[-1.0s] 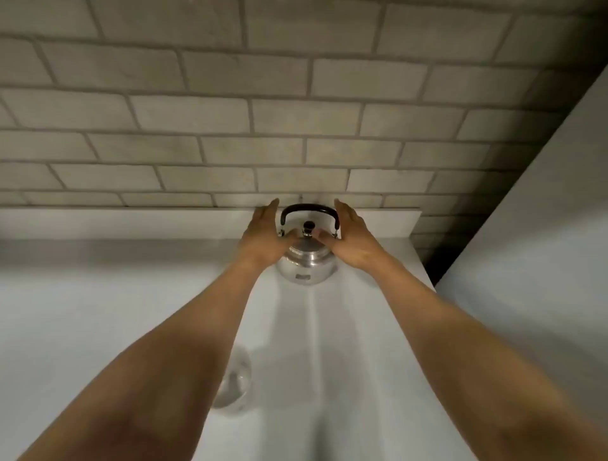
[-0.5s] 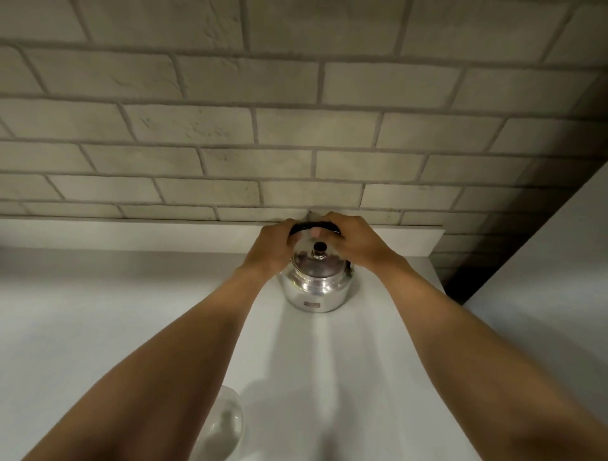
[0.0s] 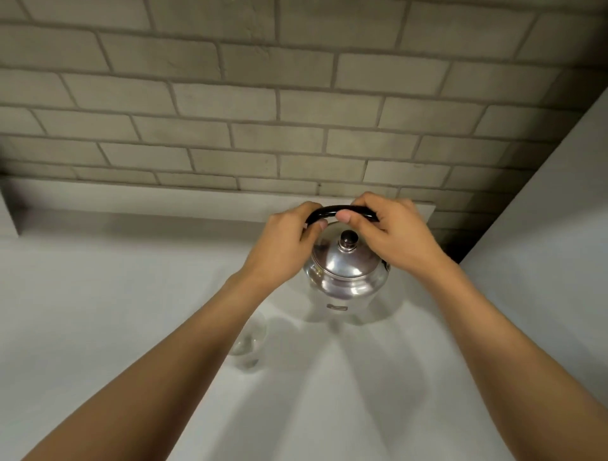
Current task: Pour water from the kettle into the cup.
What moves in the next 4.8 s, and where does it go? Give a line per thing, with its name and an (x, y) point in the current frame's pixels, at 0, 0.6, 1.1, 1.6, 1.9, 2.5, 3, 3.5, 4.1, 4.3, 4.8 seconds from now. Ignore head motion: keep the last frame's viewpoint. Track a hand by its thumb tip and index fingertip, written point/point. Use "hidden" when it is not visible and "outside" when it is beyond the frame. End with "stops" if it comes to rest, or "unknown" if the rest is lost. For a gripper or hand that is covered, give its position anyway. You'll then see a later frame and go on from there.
silver metal kettle with black handle: (346, 265) (350, 366) (339, 370) (347, 341) (349, 340) (357, 340) (359, 336) (356, 335) stops
left hand: (321, 219)/(324, 212) (341, 403)/(324, 339) (335, 391)/(314, 332) (335, 350)/(306, 302) (332, 349)/(304, 304) (332, 347)/(306, 301) (333, 342)/(304, 297) (331, 339)/(303, 301) (335, 341)/(304, 299) (334, 340)/(303, 301) (331, 345)/(301, 298)
right hand: (341, 211)/(349, 219) (345, 301)/(355, 306) (316, 306)/(328, 305) (270, 283)/(279, 271) (256, 289)/(269, 278) (243, 296)/(258, 284) (236, 294)/(258, 278) (233, 293)/(255, 275) (234, 293)/(257, 277) (233, 295)/(258, 279) (228, 295)/(255, 278)

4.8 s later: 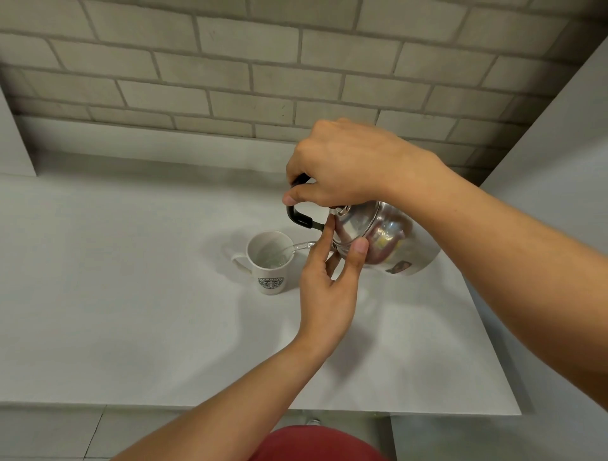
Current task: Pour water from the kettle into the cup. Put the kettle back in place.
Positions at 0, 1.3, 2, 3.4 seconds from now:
silver metal kettle with black handle: (384, 232) (364, 255) (371, 235) (335, 178)
left hand: (365, 238)/(333, 212) (323, 238)/(309, 230) (344, 182)/(345, 173) (318, 146)/(321, 141)
right hand: (280, 196)/(298, 189) (349, 189)/(350, 186) (411, 194)/(412, 170) (363, 161)/(358, 152)

